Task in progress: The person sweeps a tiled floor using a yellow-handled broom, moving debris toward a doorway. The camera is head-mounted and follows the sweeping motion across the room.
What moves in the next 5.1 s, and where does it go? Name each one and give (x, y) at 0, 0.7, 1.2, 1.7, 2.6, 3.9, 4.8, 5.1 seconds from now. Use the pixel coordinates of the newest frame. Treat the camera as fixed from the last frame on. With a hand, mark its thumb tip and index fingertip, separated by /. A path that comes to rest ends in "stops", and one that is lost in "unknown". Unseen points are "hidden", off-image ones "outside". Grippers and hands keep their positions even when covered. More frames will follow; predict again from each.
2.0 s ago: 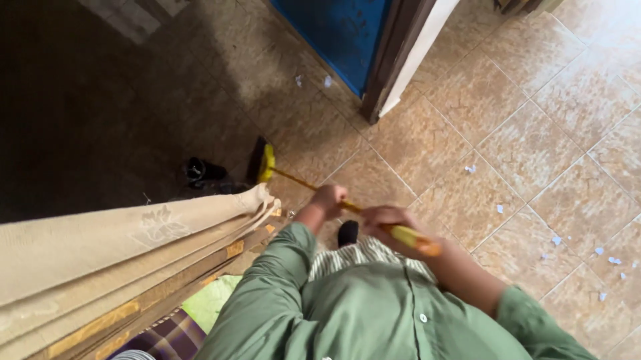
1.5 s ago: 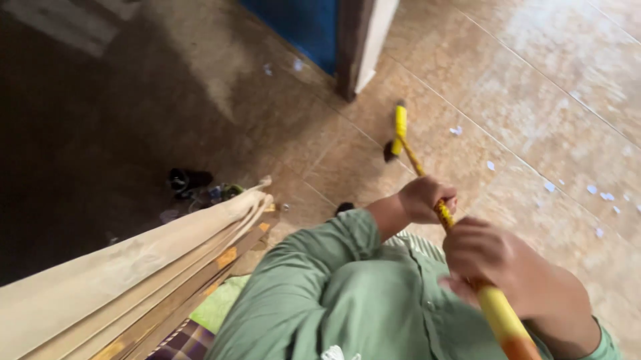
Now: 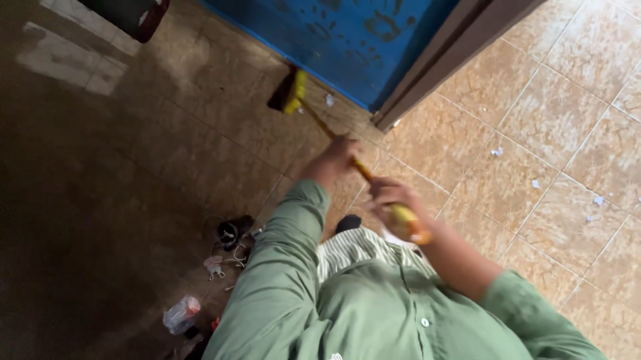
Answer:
yellow broom with patterned handle: (330, 133) (264, 130) (363, 153) (397, 192) (421, 236) (558, 257) (584, 314) (520, 267)
left hand: (359, 164)/(361, 147) (316, 158)/(313, 150) (404, 184)/(406, 182) (441, 247)/(436, 233) (453, 268)/(444, 266) (539, 283)/(516, 275) (552, 276)/(522, 278) (513, 244)/(491, 241)
right hand: (369, 207)/(372, 210) (315, 177)/(344, 185) (428, 212)/(445, 234) (533, 359)/outside (547, 357)/outside outside outside (535, 352)/(557, 356)

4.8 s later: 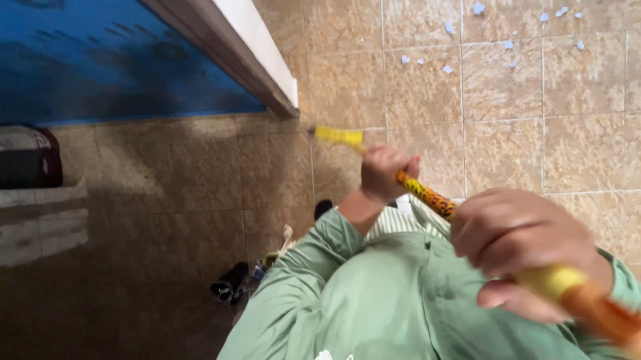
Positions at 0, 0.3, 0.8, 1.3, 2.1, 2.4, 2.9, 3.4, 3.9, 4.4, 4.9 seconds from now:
yellow broom with patterned handle: (406, 181) (392, 166) (501, 162) (495, 186) (485, 174) (473, 80) (428, 55) outside outside (326, 17) (413, 14)
left hand: (416, 156)/(401, 173) (405, 144)/(388, 154) (525, 216)/(519, 207) (478, 188)/(476, 182) (459, 177)/(458, 165) (472, 143)/(469, 128) (449, 109)/(439, 112) (437, 31)/(430, 25) (410, 3)/(398, 14) (365, 58)/(364, 54) (429, 23)/(420, 31)
right hand: (481, 303)/(489, 278) (385, 239)/(412, 228) outside (553, 242)/(545, 248) (533, 216)/(530, 224) (525, 179)/(523, 183) (466, 99)/(478, 118) outside outside/(416, 9) (398, 7)/(398, 21) (400, 21)/(416, 27)

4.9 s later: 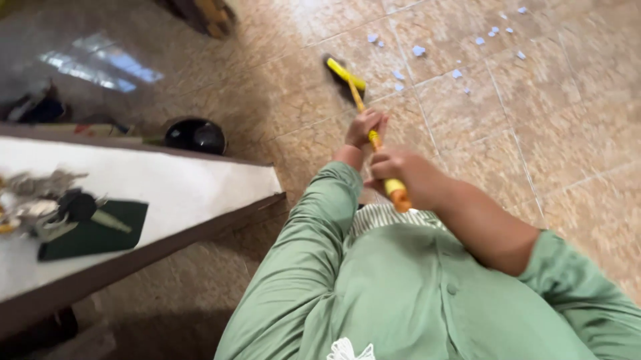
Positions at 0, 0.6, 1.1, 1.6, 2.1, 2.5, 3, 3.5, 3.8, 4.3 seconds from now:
yellow broom with patterned handle: (373, 136) (496, 215) (475, 126) outside (578, 170) outside (589, 165) outside (640, 147) outside
left hand: (387, 117)/(382, 124) (478, 233)/(490, 224) (473, 161)/(451, 159) (597, 283)/(586, 276) (559, 206)/(543, 201) (608, 322)/(628, 325) (549, 202)/(535, 195) outside (569, 176)/(570, 170) outside
right hand: (367, 185)/(384, 186) (548, 250)/(583, 247) (542, 208)/(537, 219) outside outside outside outside outside outside outside

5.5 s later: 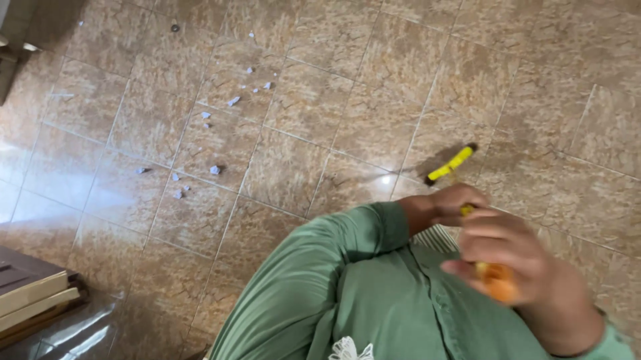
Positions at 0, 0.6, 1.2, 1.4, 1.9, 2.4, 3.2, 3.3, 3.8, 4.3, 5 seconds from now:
yellow broom with patterned handle: (468, 210) (368, 133) (438, 138) (356, 102) (451, 107) (365, 98) (470, 94) (452, 96) (557, 50) (455, 60) outside
left hand: (478, 221)/(477, 219) (398, 164)/(393, 158) (442, 161)/(442, 158) (383, 149)/(378, 146) (461, 140)/(456, 140) (370, 122)/(369, 116) (462, 114)/(447, 116) (437, 120)/(430, 116) (540, 73)/(516, 84) (440, 96)/(438, 93) (523, 18)/(510, 22)
right hand: (446, 268)/(466, 256) (455, 205)/(462, 210) (472, 163)/(481, 176) (426, 138)/(434, 154) (426, 156)/(439, 126) (381, 98)/(383, 106) (522, 95)/(539, 111) (504, 98)/(515, 115) outside (502, 36)/(501, 48) outside

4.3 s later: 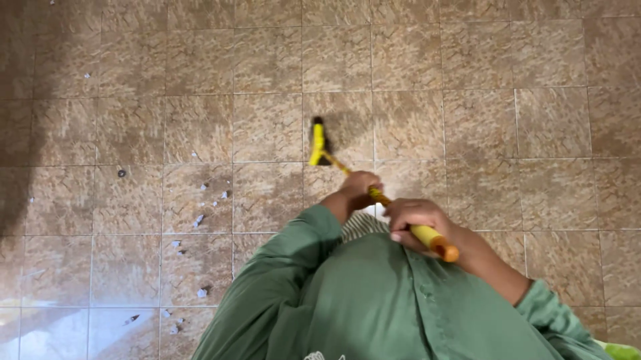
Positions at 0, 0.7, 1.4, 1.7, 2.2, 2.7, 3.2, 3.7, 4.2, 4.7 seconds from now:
yellow broom with patterned handle: (374, 192) (392, 139) (363, 133) (352, 115) (323, 127) (431, 64) (376, 87) (469, 43) (387, 62) outside
left hand: (381, 194)/(378, 191) (417, 134)/(409, 140) (379, 143)/(385, 142) (389, 114)/(375, 128) (334, 147)/(332, 145) (455, 78)/(448, 88) (377, 110)/(373, 109) (487, 59)/(476, 69) (383, 92)/(381, 88) (433, 15)/(425, 23)
right hand: (389, 234)/(394, 237) (377, 201)/(364, 181) (409, 177)/(397, 165) (310, 154)/(325, 155) (354, 123)/(350, 125) (410, 83)/(427, 82) (427, 66)/(426, 67) (478, 52)/(482, 53) (446, 40)/(451, 42) (426, 8)/(424, 18)

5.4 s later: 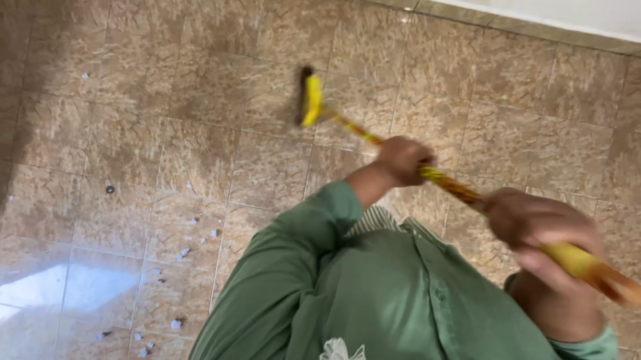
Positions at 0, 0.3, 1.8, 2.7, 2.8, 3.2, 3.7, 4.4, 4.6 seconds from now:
yellow broom with patterned handle: (425, 171) (398, 156) (391, 125) (431, 106) (420, 103) outside (358, 5) outside outside
left hand: (428, 169)/(424, 167) (419, 162)/(406, 163) (382, 142)/(377, 140) (421, 122)/(414, 120) (416, 113)/(405, 115) (481, 11)/(464, 16) (370, 50)/(364, 37) outside (334, 20)/(326, 17)
right hand: (505, 255)/(523, 263) (367, 210)/(390, 211) (460, 134)/(467, 142) (488, 118)/(503, 122) (471, 113)/(485, 111) outside/(516, 6) outside outside outside

